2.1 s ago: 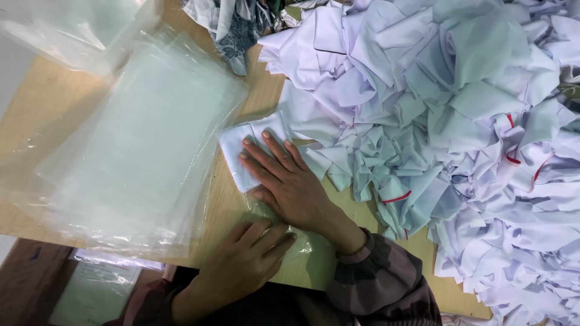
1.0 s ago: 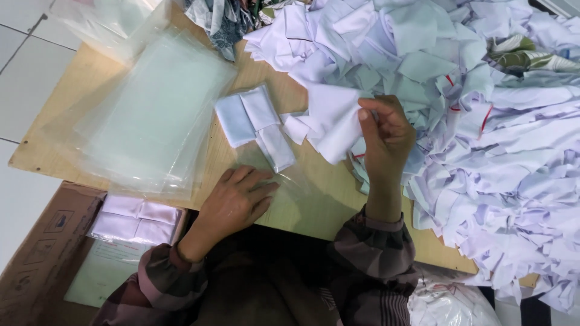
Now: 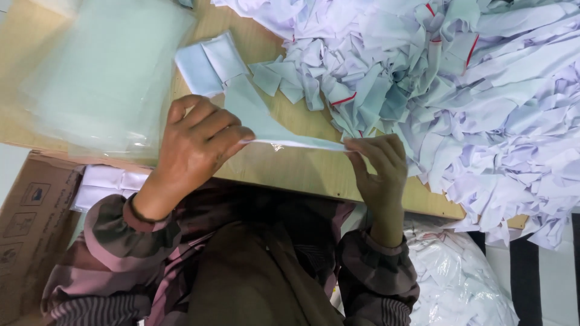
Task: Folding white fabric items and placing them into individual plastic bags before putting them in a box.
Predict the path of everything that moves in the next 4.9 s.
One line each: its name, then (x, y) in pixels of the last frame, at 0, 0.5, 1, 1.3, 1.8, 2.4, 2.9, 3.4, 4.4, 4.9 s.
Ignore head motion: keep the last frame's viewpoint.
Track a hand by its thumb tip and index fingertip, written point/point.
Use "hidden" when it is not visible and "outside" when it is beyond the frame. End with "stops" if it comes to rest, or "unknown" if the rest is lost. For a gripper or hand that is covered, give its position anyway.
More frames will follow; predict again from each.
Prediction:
wide white fabric piece: (267, 127) (270, 145) (266, 147) (266, 146) (287, 154) stops
long white fabric strip: hidden hidden hidden hidden hidden (323, 89) (363, 124) (282, 141) (274, 140) (356, 159)
left hand: (253, 132)/(245, 135) (231, 162)/(223, 165) (242, 174)/(236, 163) (249, 162)/(244, 150) (248, 160)/(249, 152) (248, 162)/(249, 153) (276, 154)/(319, 162) (253, 119)/(258, 121) (258, 111)/(279, 116) (280, 125)/(294, 106)
right hand: (346, 147)/(345, 139) (314, 175)/(315, 161) (326, 164)/(328, 156) (319, 158)/(326, 159) (303, 114)/(308, 111) (354, 88)/(355, 91) (416, 131)/(403, 123) (352, 161)/(347, 157) (313, 167)/(313, 158) (429, 164)/(428, 161)

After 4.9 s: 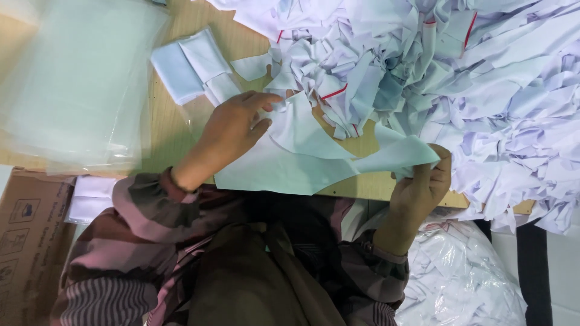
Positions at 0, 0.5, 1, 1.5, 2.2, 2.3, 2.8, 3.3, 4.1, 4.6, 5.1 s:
long white fabric strip: (349, 152) (402, 144) (376, 187) (278, 143) (269, 130) (268, 131) (238, 128) (213, 127) (302, 165) (296, 172) (278, 165)
left hand: (266, 121)/(279, 101) (280, 88)/(275, 95) (331, 194)/(360, 133) (227, 137)/(229, 124) (197, 125)/(189, 115) (191, 122)/(181, 114) (147, 109)/(127, 103) (29, 72)/(37, 62) (285, 145)/(279, 142) (298, 163)/(298, 167) (302, 180)/(297, 146)
right hand: (426, 155)/(425, 151) (464, 161)/(465, 146) (421, 190)/(423, 186) (405, 158)/(402, 150) (334, 157)/(347, 149) (340, 151)/(348, 146) (382, 148)/(379, 145) (395, 168)/(394, 166) (331, 178)/(340, 171) (312, 167)/(316, 159) (308, 170)/(299, 157)

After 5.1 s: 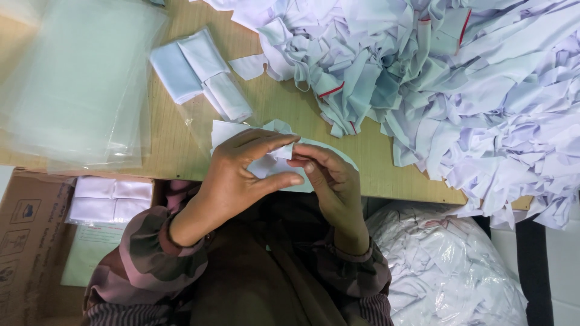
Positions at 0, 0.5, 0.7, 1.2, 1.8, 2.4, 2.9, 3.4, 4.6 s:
wide white fabric piece: (281, 168) (281, 168) (281, 168) (281, 168) (281, 168) (281, 168) (281, 168) (281, 168) (263, 167)
long white fabric strip: (276, 158) (282, 176) (279, 168) (281, 122) (267, 149) (264, 147) (264, 147) (259, 145) (270, 166)
left hand: (301, 172)/(295, 139) (276, 158)/(299, 148) (247, 150)/(268, 139) (234, 106)/(237, 98) (223, 166)/(220, 170) (222, 152)/(219, 140) (235, 130)/(225, 122) (230, 131)/(223, 128) (236, 164)/(236, 159)
right hand: (306, 164)/(297, 151) (297, 177)/(299, 166) (307, 181)/(311, 179) (359, 143)/(357, 139) (345, 165)/(332, 166) (365, 170)/(344, 166) (311, 146)/(317, 135) (292, 144)/(297, 138) (300, 161)/(295, 158)

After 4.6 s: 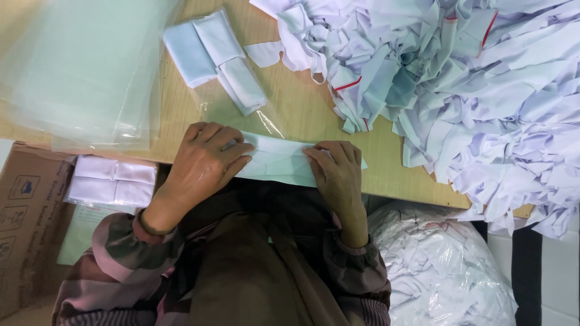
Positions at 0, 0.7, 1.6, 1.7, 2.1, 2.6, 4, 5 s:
wide white fabric piece: (281, 160) (295, 162) (302, 163) (302, 162) (301, 163) (299, 162) (267, 160) (320, 164)
long white fabric strip: (281, 158) (299, 162) (306, 163) (306, 163) (308, 165) (309, 165) hidden hidden
left hand: (247, 154)/(247, 149) (301, 197)/(297, 154) (308, 192)/(301, 146) (309, 191)/(303, 147) (308, 191)/(306, 148) (309, 191)/(308, 149) (249, 149)/(249, 138) (317, 130)/(332, 112)
right hand: (311, 156)/(307, 151) (353, 153)/(355, 144) (351, 164)/(357, 165) (354, 164)/(357, 163) (350, 164)/(353, 158) (343, 164)/(345, 160) (295, 148)/(299, 135) (334, 175)/(343, 171)

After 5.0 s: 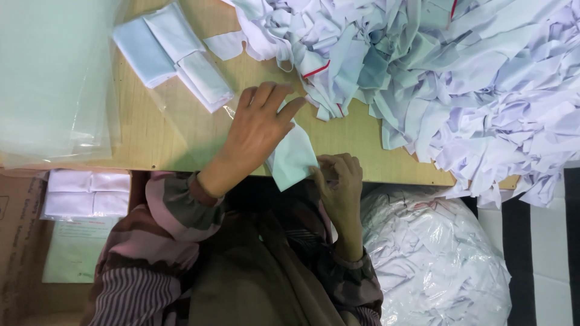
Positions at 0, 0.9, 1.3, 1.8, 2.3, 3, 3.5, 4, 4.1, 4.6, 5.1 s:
wide white fabric piece: (292, 156) (282, 148) (281, 152) (282, 156) (281, 167) (283, 168) (282, 160) (284, 166) (284, 167) (284, 169) (276, 162)
left hand: (289, 120)/(300, 100) (285, 182)/(288, 172) (262, 176)/(277, 176) (278, 175)/(288, 168) (277, 172)/(284, 166) (282, 186)/(275, 177) (270, 157)/(273, 139) (272, 156)/(274, 160) (271, 161)/(272, 166) (271, 169)/(271, 168) (259, 172)/(253, 166)
right hand: (310, 165)/(319, 160) (302, 181)/(305, 175) (298, 180)/(293, 176) (292, 129)/(307, 123) (296, 156)/(298, 155) (291, 187)/(296, 174) (291, 157)/(297, 144) (292, 165)/(294, 161) (293, 170)/(293, 168) (294, 178)/(290, 173) (300, 170)/(294, 162)

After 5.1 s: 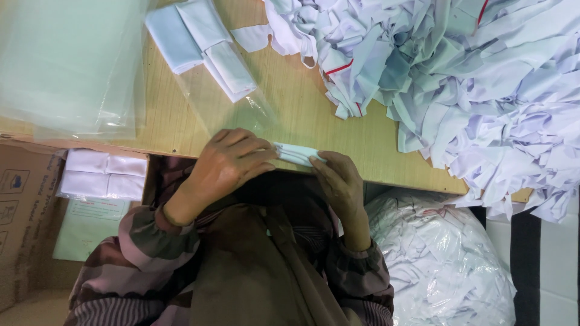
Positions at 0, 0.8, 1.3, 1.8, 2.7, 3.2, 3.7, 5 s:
clear plastic bag with folded fabric: (212, 69) (222, 71) (232, 82) (237, 91) (234, 98) (233, 95) (238, 111) (266, 80)
wide white fabric piece: (295, 155) (313, 144) (300, 150) (282, 143) (240, 116) (230, 111) (232, 124) (257, 66)
left hand: (278, 163)/(273, 157) (247, 133)/(243, 134) (265, 135)/(262, 139) (275, 147)/(272, 150) (273, 160)/(270, 161) (277, 192)/(276, 129) (266, 173)/(278, 157) (281, 25)/(278, 10)
right hand: (316, 166)/(311, 157) (327, 158)/(329, 145) (317, 163)/(317, 151) (295, 157)/(295, 147) (274, 170)/(265, 164) (266, 173)/(261, 164) (307, 196)/(324, 155) (285, 45)/(288, 37)

